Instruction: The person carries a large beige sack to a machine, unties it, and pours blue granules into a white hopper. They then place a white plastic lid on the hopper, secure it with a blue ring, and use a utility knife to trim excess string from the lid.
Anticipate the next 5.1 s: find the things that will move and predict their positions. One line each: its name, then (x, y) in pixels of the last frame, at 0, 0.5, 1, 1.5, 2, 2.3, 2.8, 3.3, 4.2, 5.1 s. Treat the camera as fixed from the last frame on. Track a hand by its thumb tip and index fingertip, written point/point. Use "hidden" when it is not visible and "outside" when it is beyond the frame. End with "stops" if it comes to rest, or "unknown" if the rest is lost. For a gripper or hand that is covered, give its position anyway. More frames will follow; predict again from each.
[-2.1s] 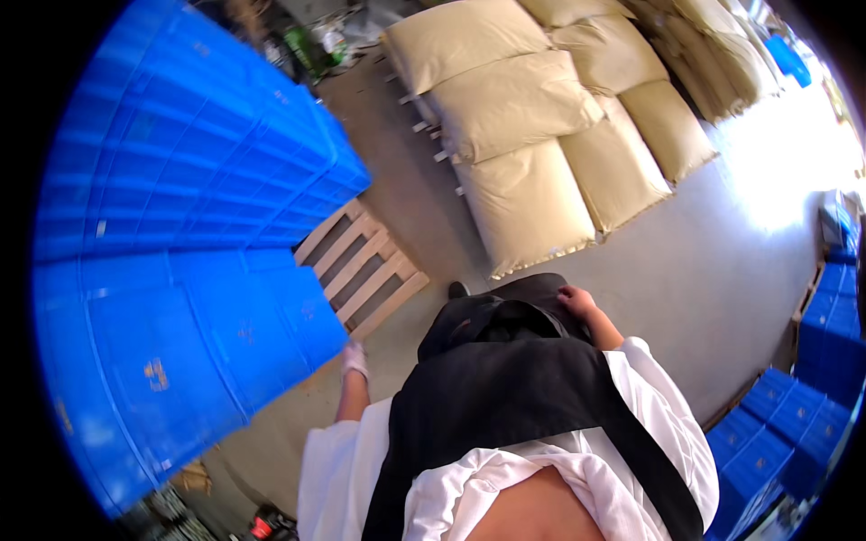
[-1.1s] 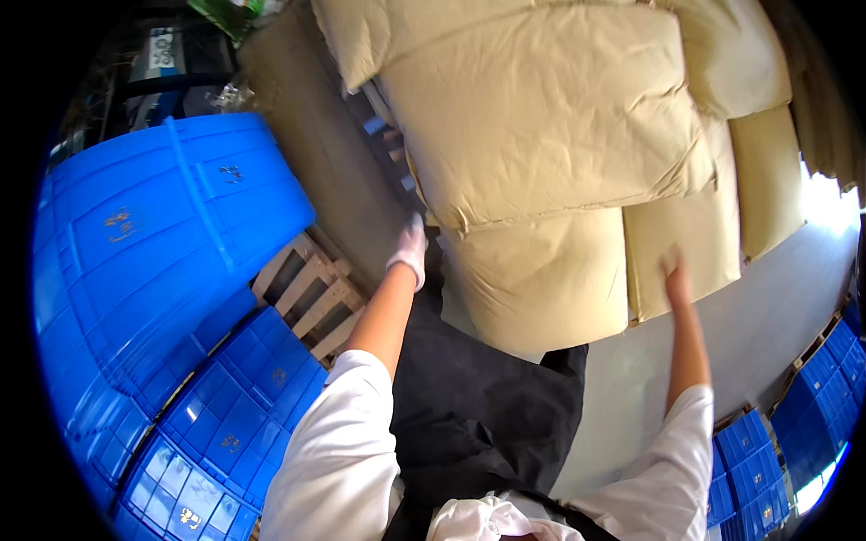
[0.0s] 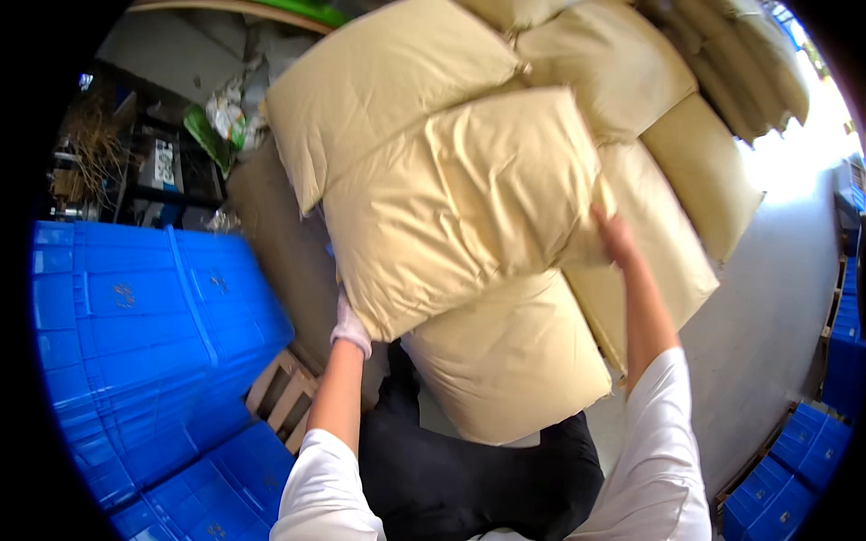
large beige sack: (463, 210) (416, 251) (452, 225) (452, 235) (442, 452) outside outside outside hidden hidden
left hand: (346, 278)/(370, 268) (250, 339)/(292, 340) (325, 289)/(351, 293) (327, 291)/(353, 286) (286, 406)/(315, 411) (375, 501)/(406, 452) outside outside outside unknown
right hand: (593, 205)/(599, 219) (645, 298)/(631, 308) (579, 251)/(569, 276) (569, 245)/(562, 257) (623, 497)/(629, 483) outside outside outside outside unknown

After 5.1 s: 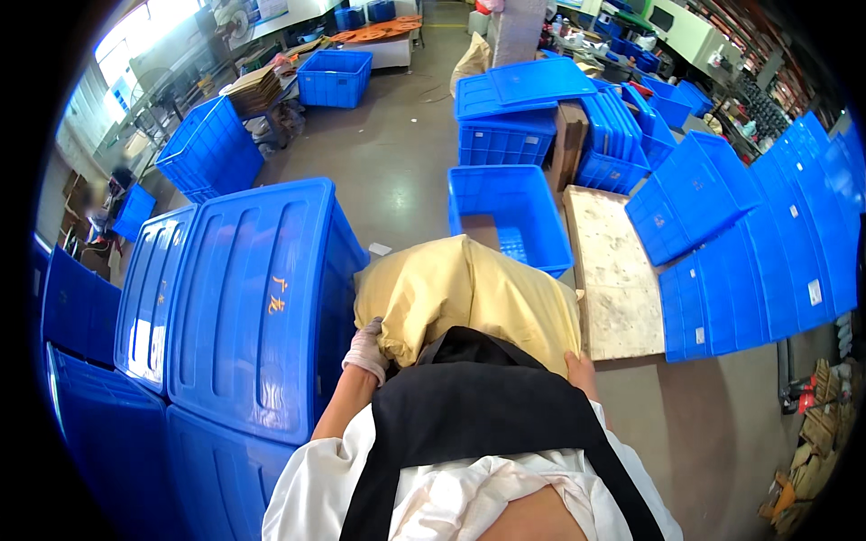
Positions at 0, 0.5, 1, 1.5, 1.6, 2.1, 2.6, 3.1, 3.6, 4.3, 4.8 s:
large beige sack: (467, 291) (447, 176) (402, 82) (398, 50) (400, 44) (425, 19) (454, 12) (461, 6) outside outside outside
left hand: (382, 317)/(392, 314) (388, 204)/(387, 211) (354, 104)/(360, 111) (362, 56)/(365, 65) (365, 49)/(368, 57) (402, 15)/(403, 20) (434, 12)/(434, 16) (442, 3)/(443, 4) outside/(435, 0) outside outside
right hand: (568, 351)/(567, 354) (530, 194)/(535, 202) (455, 85)/(462, 91) (439, 52)/(441, 58) (440, 49)/(442, 54) (451, 28)/(453, 34) (466, 17)/(468, 21) (479, 13)/(481, 17) outside outside outside

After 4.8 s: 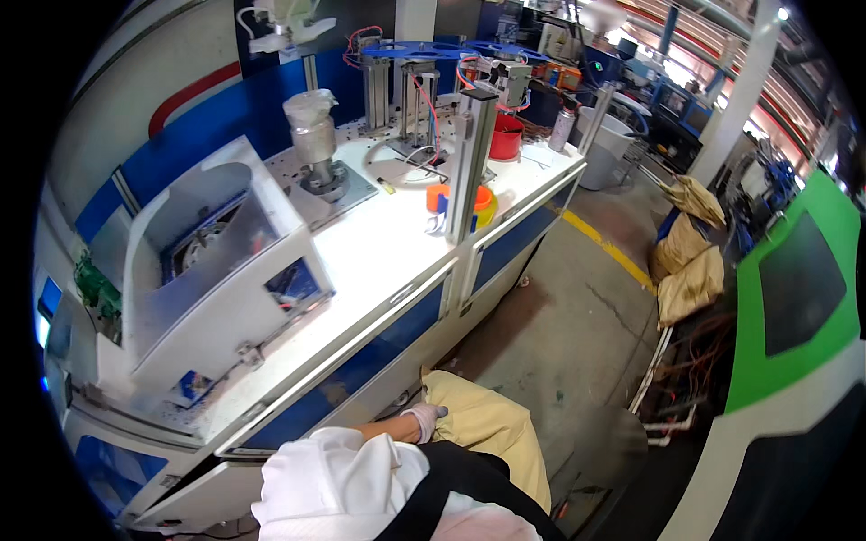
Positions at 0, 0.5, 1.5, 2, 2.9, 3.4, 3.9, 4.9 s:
large beige sack: (490, 426) (596, 308) (631, 199) (631, 152) (616, 124) (620, 151) (609, 100) (608, 101)
left hand: (444, 407)/(430, 406) (563, 285)/(548, 290) (605, 186)/(599, 193) (606, 145)/(605, 145) (603, 105)/(603, 107) (593, 99)/(594, 100) (598, 100)/(598, 98) (599, 103)/(599, 100)
right hand: (562, 484)/(562, 484) (630, 370)/(628, 374) (661, 227)/(661, 234) (654, 174)/(654, 181) (645, 146)/(646, 150) (647, 148)/(649, 150) (632, 117)/(632, 117) (605, 102)/(604, 102)

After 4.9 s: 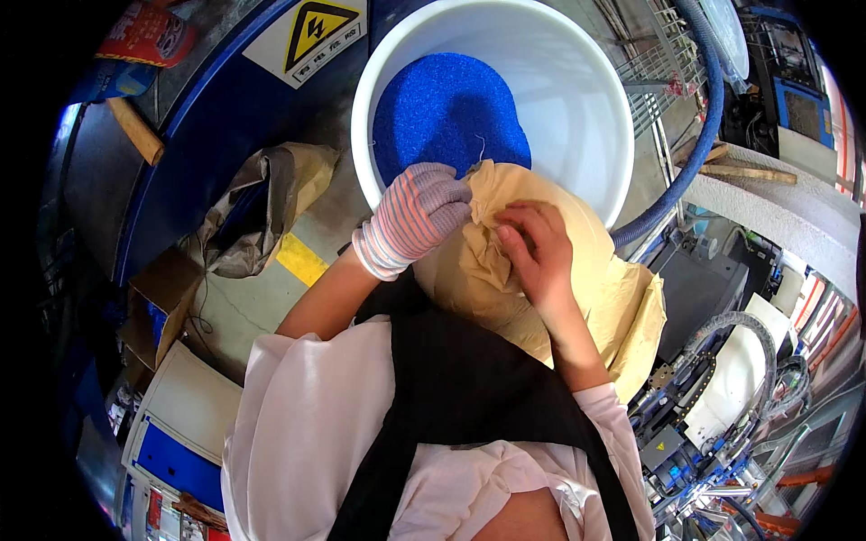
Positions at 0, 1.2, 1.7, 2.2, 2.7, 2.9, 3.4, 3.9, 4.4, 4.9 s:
large beige sack: (517, 264) (523, 266) (525, 270) (527, 272) stops
thin white string: hidden (482, 209) (482, 212) (486, 216) (491, 221) (489, 218) (489, 220) stops
left hand: (455, 221)/(463, 209) (467, 214)/(471, 198) (475, 221)/(474, 209) (476, 224)/(478, 212) (484, 223)/(481, 212) (480, 225)/(479, 213) (482, 221)/(483, 208) (488, 226)/(484, 216) stops
right hand: (501, 236)/(503, 218) (491, 215)/(499, 208) (491, 222)/(496, 213) (495, 223)/(501, 215) (501, 222)/(507, 214) (498, 222)/(505, 215) (499, 223)/(505, 218) (502, 226)/(510, 215) (505, 227)/(508, 220) (510, 229)/(513, 226)

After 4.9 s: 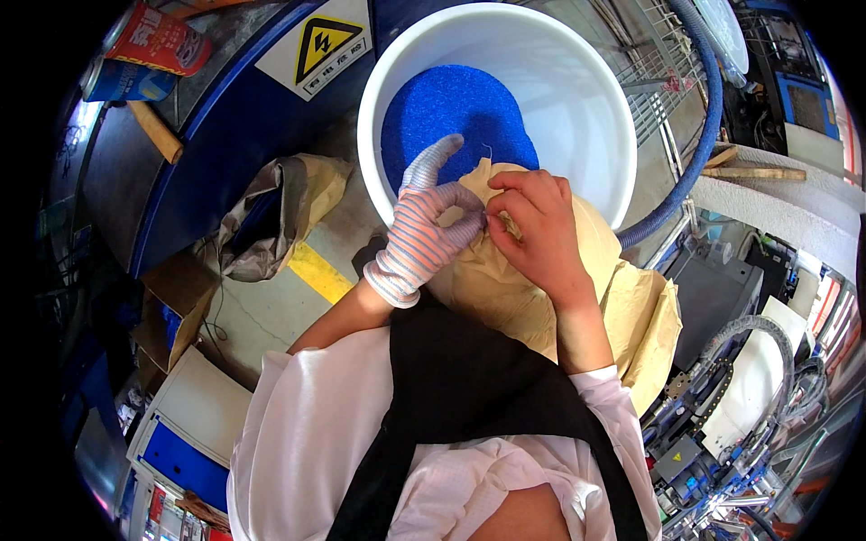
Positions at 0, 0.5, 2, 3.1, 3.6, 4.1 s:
thin white string: (484, 212) (488, 215) (499, 219) hidden (417, 120) (555, 134)
left hand: (482, 219)/(477, 206) (483, 221)/(480, 210) (488, 221)/(483, 210) (526, 173)/(536, 171) outside (480, 131)/(475, 129)

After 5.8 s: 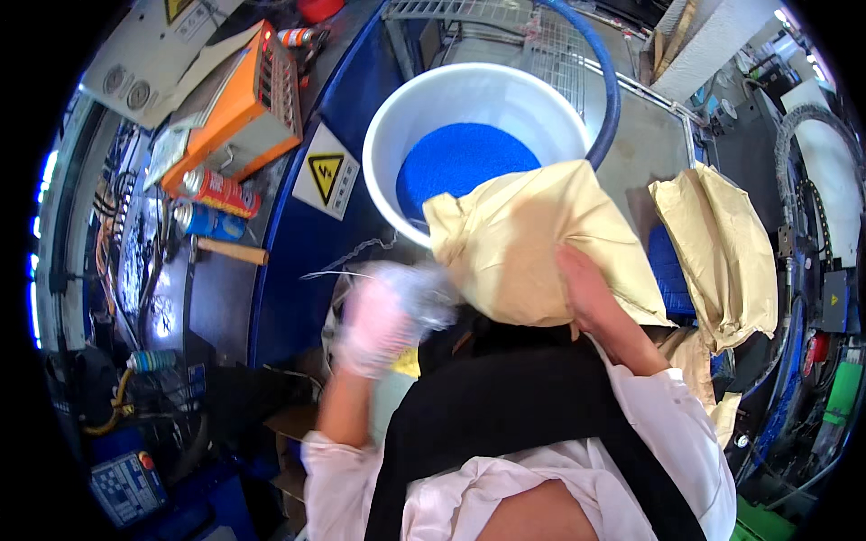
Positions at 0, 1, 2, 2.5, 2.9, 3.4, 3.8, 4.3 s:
large beige sack: (534, 246) (587, 211) (467, 15) (499, 8) (742, 100) (800, 272) (779, 284) (787, 361)
left hand: (383, 309)/(378, 281) (631, 195)/(612, 186) outside outside (688, 171)/(695, 137) (759, 310)/(762, 308) (726, 362)/(724, 357) (769, 478)/(765, 479)
right hand: (557, 246)/(540, 248) (671, 270)/(674, 264) unknown

